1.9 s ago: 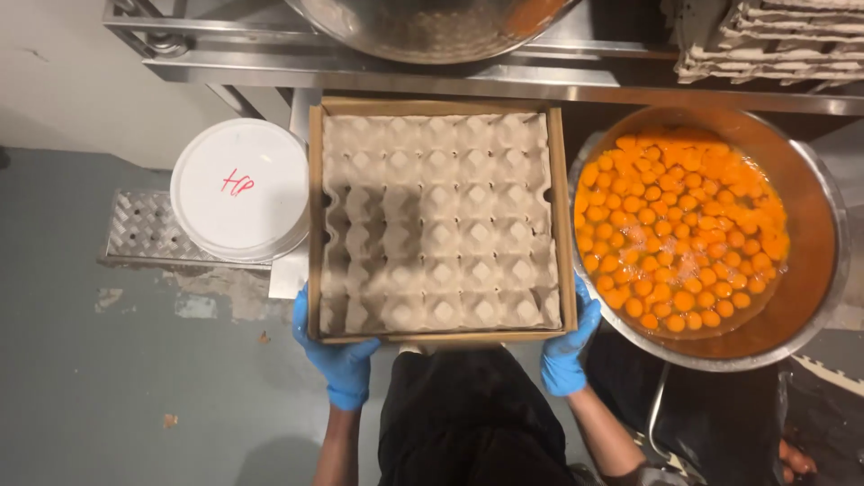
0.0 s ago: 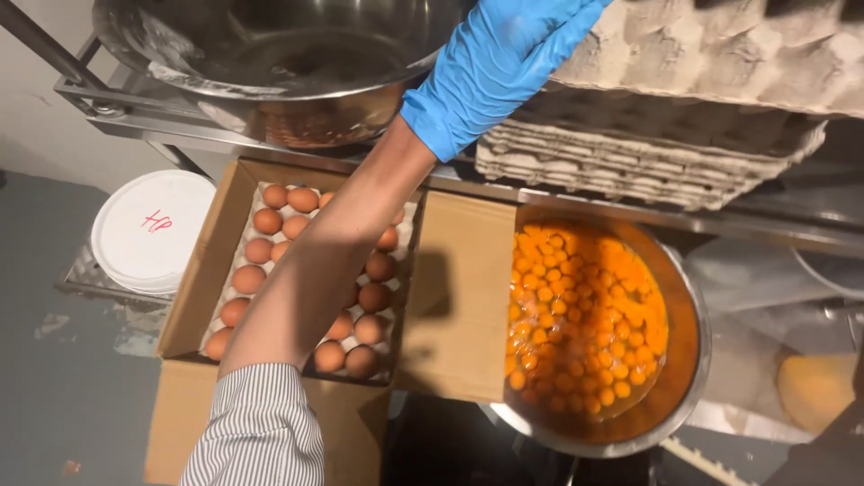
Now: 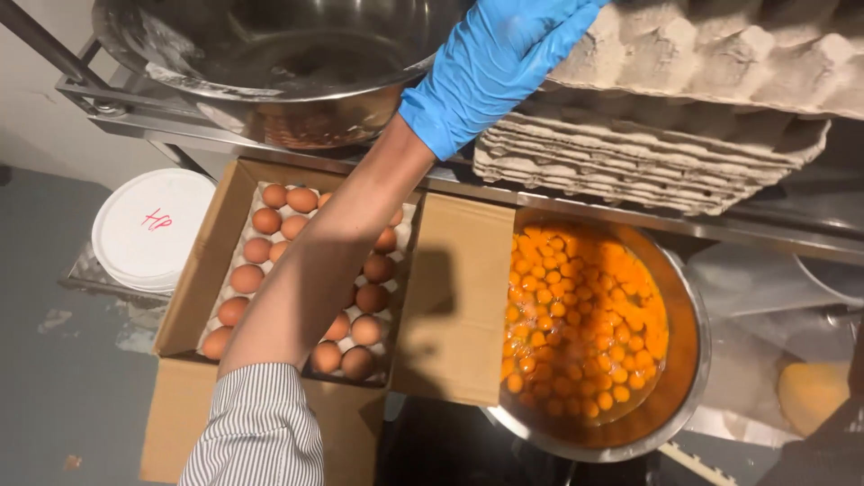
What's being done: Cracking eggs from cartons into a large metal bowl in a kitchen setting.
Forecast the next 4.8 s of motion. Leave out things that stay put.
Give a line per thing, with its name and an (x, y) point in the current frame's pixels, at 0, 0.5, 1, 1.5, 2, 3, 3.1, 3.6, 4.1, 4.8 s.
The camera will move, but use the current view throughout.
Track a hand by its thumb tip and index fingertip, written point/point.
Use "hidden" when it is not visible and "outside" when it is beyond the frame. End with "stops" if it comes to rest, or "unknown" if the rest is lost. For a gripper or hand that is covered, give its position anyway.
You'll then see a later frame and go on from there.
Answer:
brown egg: (378, 267) (378, 267) (446, 250) (678, 407) (639, 398) (788, 470) outside hidden hidden hidden
brown egg: (371, 298) (371, 298) (371, 298) (371, 298) (442, 255) (519, 281) (615, 304) (659, 387) (682, 338) hidden
brown egg: (366, 329) (366, 329) (366, 329) (366, 329) (366, 329) (366, 329) (366, 329) (366, 329) (457, 283) (682, 398)
left hand: (579, 20)/outside (536, 162)/(560, 120) (460, 282)/(478, 269) (582, 346)/(612, 265) (420, 272)/(448, 246) (514, 290)/(547, 243) (586, 316)/(621, 258) (650, 316)/(663, 262) (429, 300)/(431, 288) (639, 360)/(659, 292)

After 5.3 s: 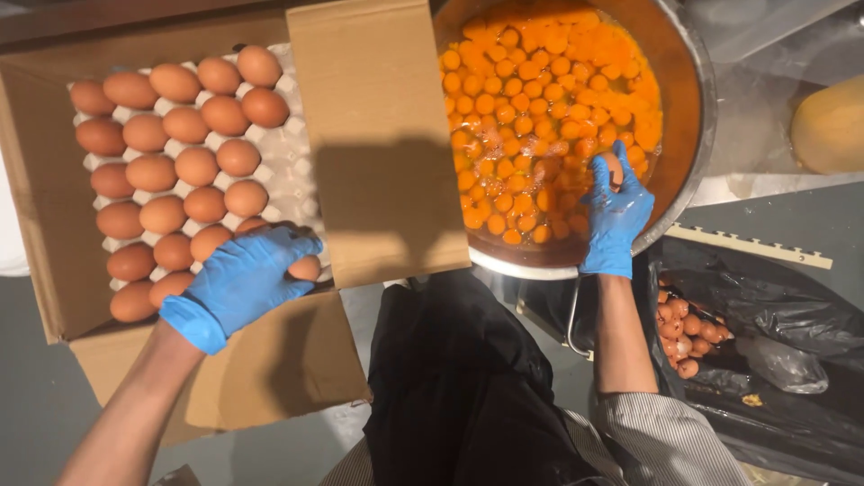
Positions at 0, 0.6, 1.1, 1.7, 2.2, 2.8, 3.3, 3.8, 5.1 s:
brown egg: (304, 266) (607, 241) (590, 209) hidden hidden hidden hidden hidden hidden
brown egg: (265, 108) (265, 108) (271, 103) (490, 196) (576, 260) (576, 226) (604, 174) hidden hidden
brown egg: (258, 65) (258, 65) (258, 65) (258, 65) (258, 65) (279, 79) (345, 93) (637, 244) (735, 280)
brown egg: (219, 76) (219, 76) (219, 76) (219, 76) (219, 76) (219, 76) (219, 76) (219, 76) (360, 136)
left hand: (304, 280)/(311, 253) (611, 264)/(625, 179) (275, 121)/(262, 80) (497, 230)/(513, 170) (337, 116)/(328, 83) (289, 104)/(279, 45) (349, 127)/(338, 44) (619, 264)/(643, 195) (374, 153)/(360, 84)
right hand: (594, 163)/(619, 148) (601, 280)/(696, 238) (570, 198)/(596, 186) (655, 291)/(737, 279) (557, 250)/(589, 244) (554, 222)/(581, 216) (582, 174)/(630, 140) (627, 274)/(719, 244) (712, 262)/(712, 265)

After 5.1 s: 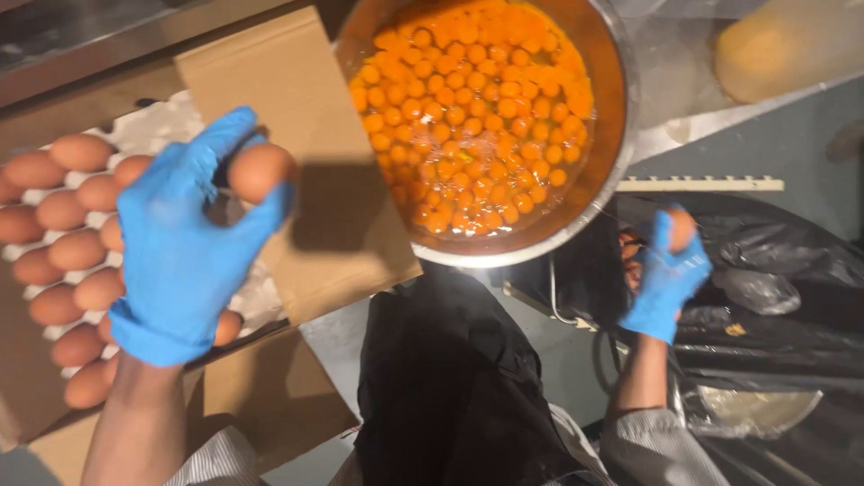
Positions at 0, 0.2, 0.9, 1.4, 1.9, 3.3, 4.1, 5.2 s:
brown egg: (261, 173) (430, 177) (518, 193) (667, 264) hidden hidden hidden hidden
brown egg: (135, 170) (135, 170) (138, 167) (296, 177) (537, 244) hidden hidden hidden
brown egg: (161, 219) (161, 219) (161, 219) (161, 219) (161, 219) (529, 242) hidden hidden
brown egg: (176, 255) (176, 255) (176, 255) (176, 255) (176, 255) (176, 255) (471, 216) (649, 210)
brown egg: (197, 291) (197, 291) (197, 291) (197, 291) (197, 291) (197, 291) (197, 291) (231, 225)
left hand: (287, 183)/(255, 119) (455, 197)/(453, 166) (151, 155)/(122, 130) (315, 204)/(289, 123) (357, 219)/(326, 142) (305, 215)/(267, 152) (479, 240)/(483, 174) (255, 251)/(227, 180)
right hand: (657, 215)/(659, 218) (641, 253)/(686, 247) (500, 189)/(525, 170) (653, 262)/(677, 267) (522, 239)/(547, 220) (517, 234)/(543, 229) (554, 254)/(622, 199) (629, 201)/(649, 185)

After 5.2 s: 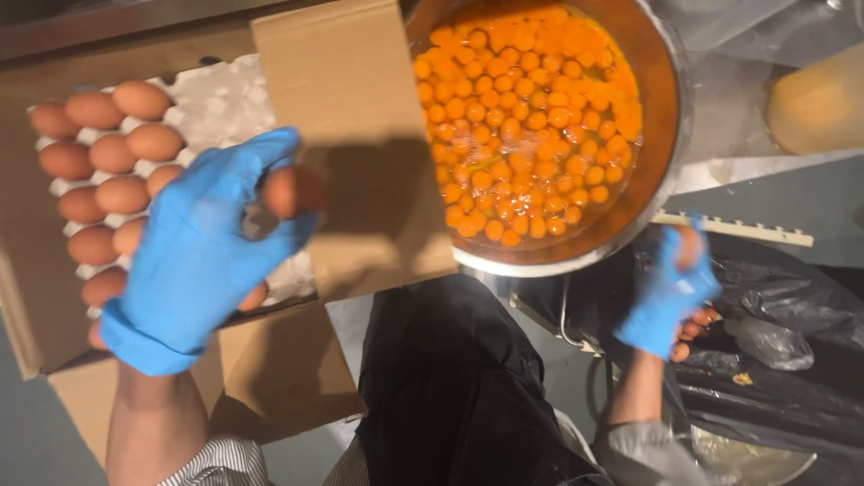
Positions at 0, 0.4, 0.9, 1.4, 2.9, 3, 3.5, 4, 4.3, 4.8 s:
brown egg: (290, 192) (595, 233) (540, 213) (733, 276) hidden hidden hidden hidden hidden hidden
brown egg: (252, 294) (252, 294) (251, 294) (286, 239) (730, 298) hidden hidden hidden hidden hidden
brown egg: (140, 99) (140, 99) (140, 99) (140, 99) (335, 131) (454, 157) (565, 262) (575, 165) (575, 161) (663, 191)
brown egg: (154, 140) (154, 140) (154, 140) (154, 140) (154, 140) (154, 140) (154, 140) (169, 118) (169, 124) (189, 121)
left hand: (308, 221)/(295, 148) (593, 249)/(596, 194) (262, 286)/(253, 241) (301, 260)/(299, 206) (358, 161)/(347, 83) (463, 195)/(472, 134) (372, 165)/(342, 93) (180, 142)/(163, 109) (173, 143)/(163, 119) (199, 141)/(184, 103)
right hand: (666, 234)/(689, 221) (580, 272)/(667, 230) (537, 215)/(547, 196) (711, 261)/(701, 258) (702, 273)/(722, 275) (688, 293)/(741, 287) (547, 255)/(579, 236) (556, 161)/(553, 178) (567, 154)/(570, 176) (655, 190)/(654, 211)

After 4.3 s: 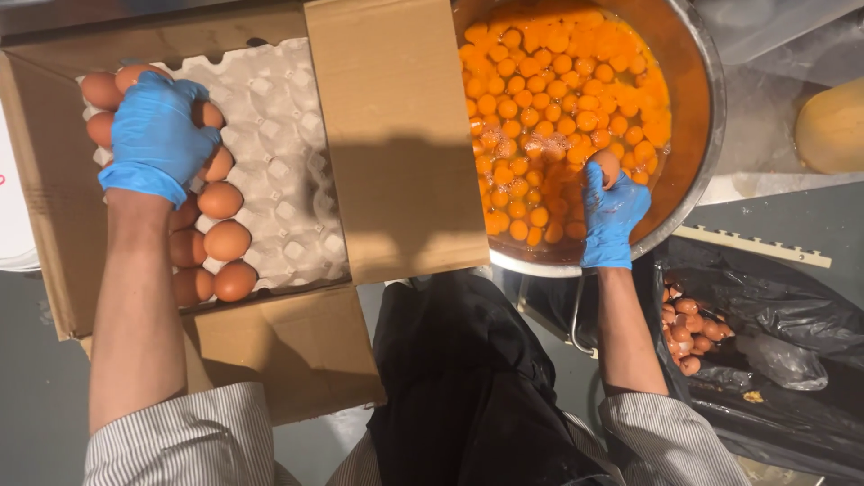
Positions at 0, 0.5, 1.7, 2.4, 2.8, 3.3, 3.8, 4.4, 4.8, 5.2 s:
brown egg: (603, 167) (693, 202) hidden hidden hidden hidden hidden hidden hidden hidden
brown egg: (207, 116) (228, 114) (593, 180) hidden hidden hidden hidden hidden hidden hidden
brown egg: (216, 162) (216, 162) (217, 157) (581, 228) (592, 251) (625, 166) hidden hidden hidden hidden
brown egg: (220, 200) (220, 200) (220, 200) (220, 200) (220, 200) (220, 194) (335, 154) (390, 150) (575, 247) (584, 237)
left hand: (209, 134)/(201, 111) (237, 134)/(225, 96) (221, 171)/(209, 151) (578, 257)/(596, 215) (364, 160)/(343, 89) (229, 211)/(217, 186) (329, 180)/(330, 125) (383, 180)/(389, 120) (569, 268)/(582, 174) (255, 214)/(231, 159)
right hand: (595, 161)/(597, 182) (685, 201)/(682, 221) (576, 176)/(576, 188) (634, 279)/(720, 253) (574, 245)/(603, 234) (604, 155)/(645, 127) (710, 300)/(769, 300) (723, 317)/(752, 316) (557, 243)/(587, 214) (562, 228)/(592, 219)

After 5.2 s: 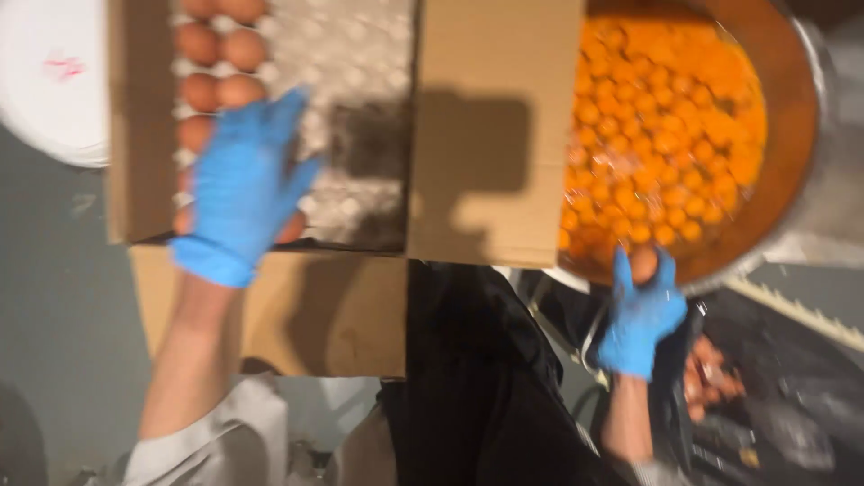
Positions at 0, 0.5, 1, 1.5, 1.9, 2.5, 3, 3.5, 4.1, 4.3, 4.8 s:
brown egg: (643, 263) (700, 206) hidden hidden hidden hidden hidden hidden hidden hidden hidden
brown egg: (298, 189) (298, 180) (703, 255) (648, 253) (777, 315) hidden hidden hidden hidden hidden hidden
brown egg: (289, 225) (289, 225) (289, 225) (286, 218) (284, 211) (661, 288) (690, 201) hidden hidden hidden hidden
brown egg: (243, 7) (243, 7) (243, 7) (243, 7) (243, 7) (243, 7) (243, 12) (550, 166) (664, 286) (711, 264) (659, 252)
left hand: (323, 178)/(311, 117) (302, 200)/(294, 162) (677, 288)/(718, 213) (313, 216)/(307, 157) (293, 233)/(294, 186) (597, 221)/(614, 134) (240, 38)/(226, 4) (510, 210)/(540, 150) (292, 90)/(270, 39) (210, 98)/(211, 68) (234, 90)/(218, 64)
right hand: (619, 249)/(653, 246) (675, 201)/(739, 181) (694, 310)/(799, 302) (622, 247)/(656, 237) (747, 297)/(784, 294) (627, 278)/(662, 266) (674, 188)/(695, 177) (728, 325)/(781, 330) (632, 286)/(653, 266) (685, 271)/(698, 241) (630, 247)/(662, 244)

